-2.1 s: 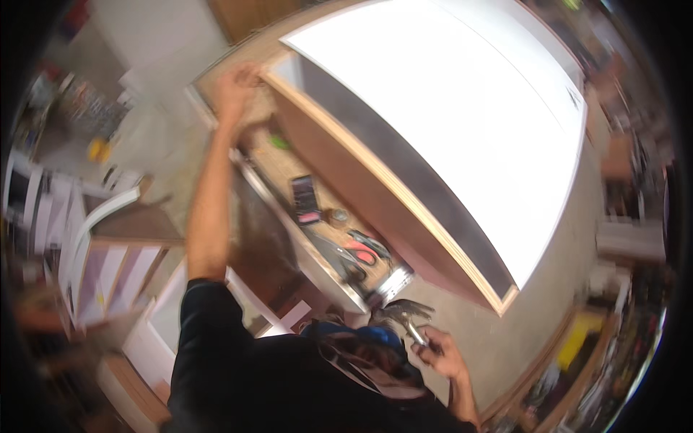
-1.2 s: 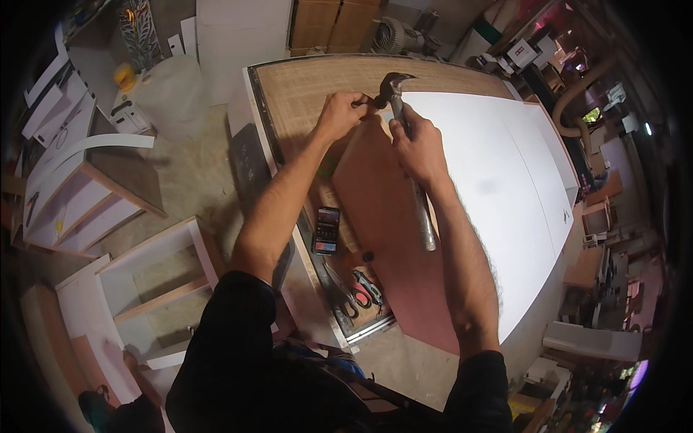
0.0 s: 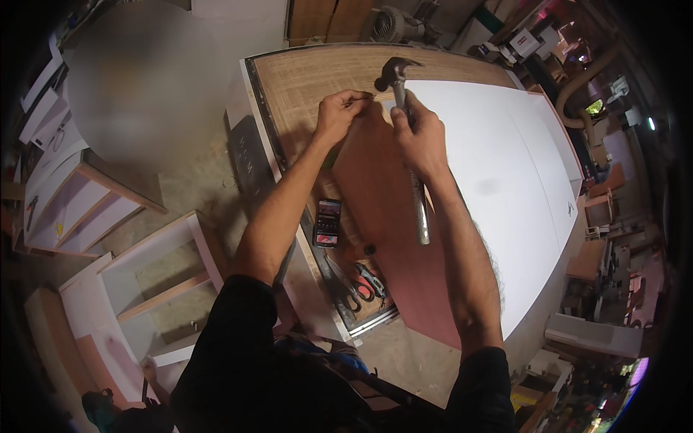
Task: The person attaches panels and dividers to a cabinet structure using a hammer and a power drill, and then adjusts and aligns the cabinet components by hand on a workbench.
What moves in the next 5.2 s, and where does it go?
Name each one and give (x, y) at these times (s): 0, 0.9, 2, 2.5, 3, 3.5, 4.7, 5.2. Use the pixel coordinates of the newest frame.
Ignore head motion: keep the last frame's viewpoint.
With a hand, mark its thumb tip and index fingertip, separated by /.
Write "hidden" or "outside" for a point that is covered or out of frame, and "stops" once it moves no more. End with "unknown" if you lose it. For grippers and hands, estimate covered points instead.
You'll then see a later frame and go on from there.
claw hammer with metal handle: (409, 141) (392, 147) (306, 120) (349, 141) stops
large white cabinet panel: (498, 184) (498, 184) (498, 184) (511, 214) (477, 210) (472, 208) (475, 208) (479, 209)
left hand: (364, 101)/(367, 95) (315, 225)/(317, 216) (301, 146)/(295, 142) (327, 63)/(331, 71) (383, 56)/(382, 71) (370, 56)/(375, 73) (357, 72)/(368, 81) (363, 77)/(372, 84)
right hand: (395, 112)/(401, 91) (391, 117)/(402, 101) (382, 326)/(386, 320) (508, 358)/(503, 340) (504, 358)/(500, 333) (490, 370)/(494, 344) (486, 363)/(487, 349) (489, 363)/(491, 350)

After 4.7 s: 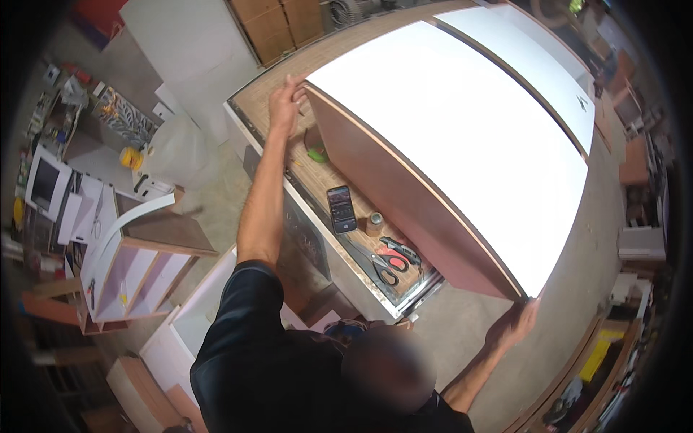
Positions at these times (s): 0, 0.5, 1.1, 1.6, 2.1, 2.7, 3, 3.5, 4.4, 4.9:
large white cabinet panel: (466, 135) (468, 134) (464, 138) (463, 142) (456, 150) (449, 172) (448, 172) (454, 165) (464, 140) (467, 138)
left hand: (287, 77)/(305, 76) (291, 78)/(307, 77) (303, 73)/(305, 75) (289, 73)/(292, 69) (284, 75)/(286, 72) (280, 79)/(283, 79) (282, 78)/(277, 76) (281, 79)/(282, 76) (293, 79)/(300, 81) (297, 78)/(307, 80)
right hand: (535, 301)/(537, 284) (538, 301)/(541, 284) (532, 301)/(535, 284) (538, 309)/(535, 280) (536, 308)/(533, 285) (526, 306)/(529, 290) (529, 308)/(532, 290) (522, 310)/(518, 290) (527, 316)/(526, 298) (527, 316)/(535, 298)

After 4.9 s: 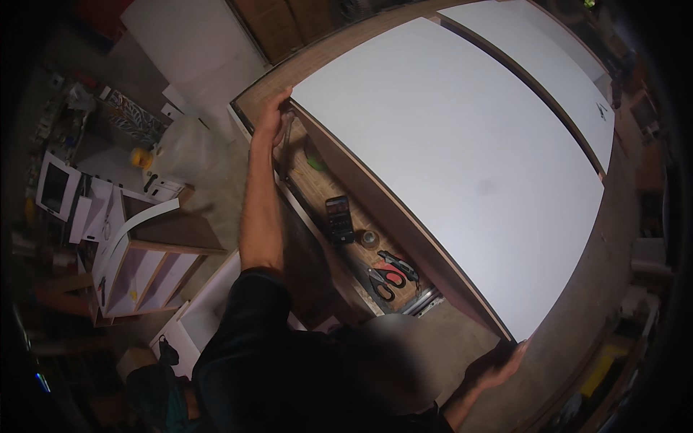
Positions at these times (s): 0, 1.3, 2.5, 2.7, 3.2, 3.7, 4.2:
claw hammer with metal handle: (286, 143) (286, 143) (286, 143) (286, 143) (288, 137) (287, 142) (272, 131)
large white cabinet panel: (471, 152) (501, 210) (459, 151) (456, 149) (525, 243) stops
left hand: (287, 88)/(299, 89) (283, 80)/(288, 80) (308, 80)/(314, 86) (300, 79)/(312, 84) (285, 166)/(277, 166) (289, 174)/(276, 176) (254, 137)/(258, 146)
right hand: (519, 350)/(530, 330) (525, 338)/(531, 315) (540, 323)/(544, 305) (541, 324)/(544, 305) (512, 346)/(518, 321) (497, 329)/(503, 322) (485, 321)/(496, 316)

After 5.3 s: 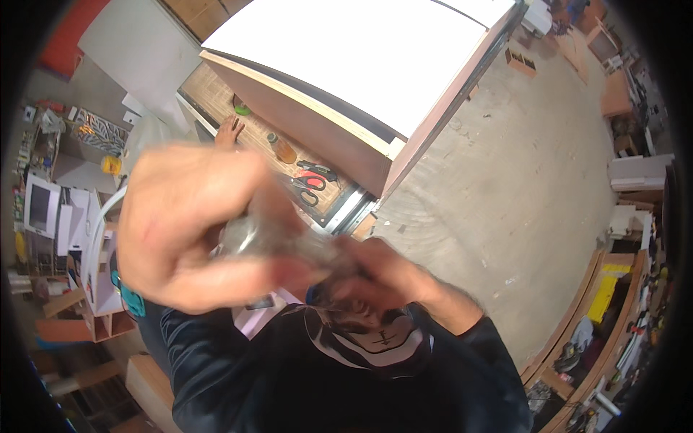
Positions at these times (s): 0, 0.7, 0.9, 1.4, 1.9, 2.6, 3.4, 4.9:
claw hammer with metal handle: (287, 244) (410, 103) (392, 97) (461, 94) (374, 87) (296, 157) (325, 110) (425, 76)
left hand: (296, 277)/(277, 210) (380, 169)/(376, 141) (381, 169)/(376, 142) (392, 168)/(382, 145) (390, 166)/(382, 144) (399, 165)/(376, 136) (400, 156)/(377, 142) (385, 148)/(379, 125)
right hand: (331, 295)/(320, 253) (387, 68)/(401, 106) (371, 74)/(391, 111) (495, 76)/(457, 106) (353, 106)/(384, 130) (301, 195)/(327, 171) (326, 202)/(333, 178) (389, 70)/(421, 89)

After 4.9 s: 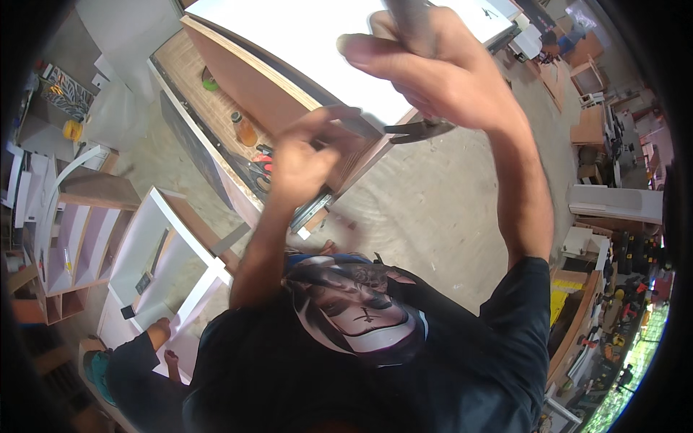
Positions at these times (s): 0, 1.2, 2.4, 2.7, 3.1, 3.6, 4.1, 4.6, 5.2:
claw hammer with metal handle: (422, 70) (492, 255) (444, 199) (413, 196) (418, 202) (413, 200) (407, 179) (402, 180) (400, 179)
left hand: (355, 141)/(352, 116) (354, 133)/(355, 135) stops
right hand: (386, 55)/(414, 83) (489, 258)/(505, 255) (428, 229)/(443, 200) (399, 226)/(412, 195) (404, 229)/(417, 201) (399, 229)/(412, 200) (402, 215)/(415, 169) stops

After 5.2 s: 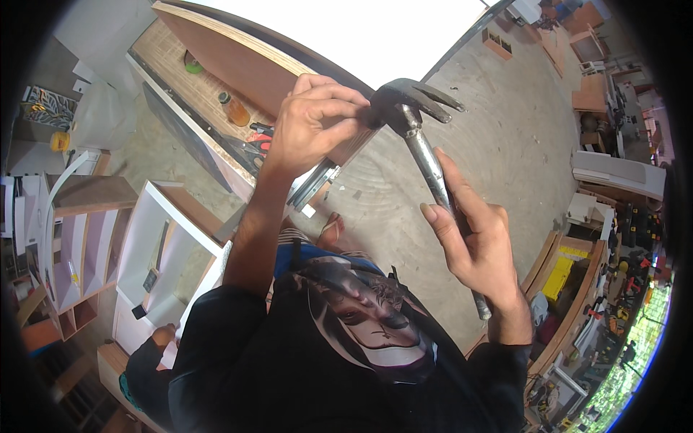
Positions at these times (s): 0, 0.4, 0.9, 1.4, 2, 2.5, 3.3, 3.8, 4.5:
claw hammer with metal handle: (429, 168) (450, 170) (430, 170) (440, 164) (453, 151) (250, 44) outside (103, 21) outside
left hand: (357, 124)/(363, 114) (356, 134)/(363, 108) (362, 131)/(361, 113) (362, 132)/(362, 109) (355, 133)/(357, 104) (238, 61)/(180, 4) outside/(162, 4) outside outside
right hand: (437, 212)/(448, 154) (446, 214)/(459, 159) (436, 214)/(446, 157) (437, 210)/(449, 151) (450, 196)/(463, 136) outside/(228, 45) (88, 15)/(95, 12) (95, 38)/(107, 26) unknown

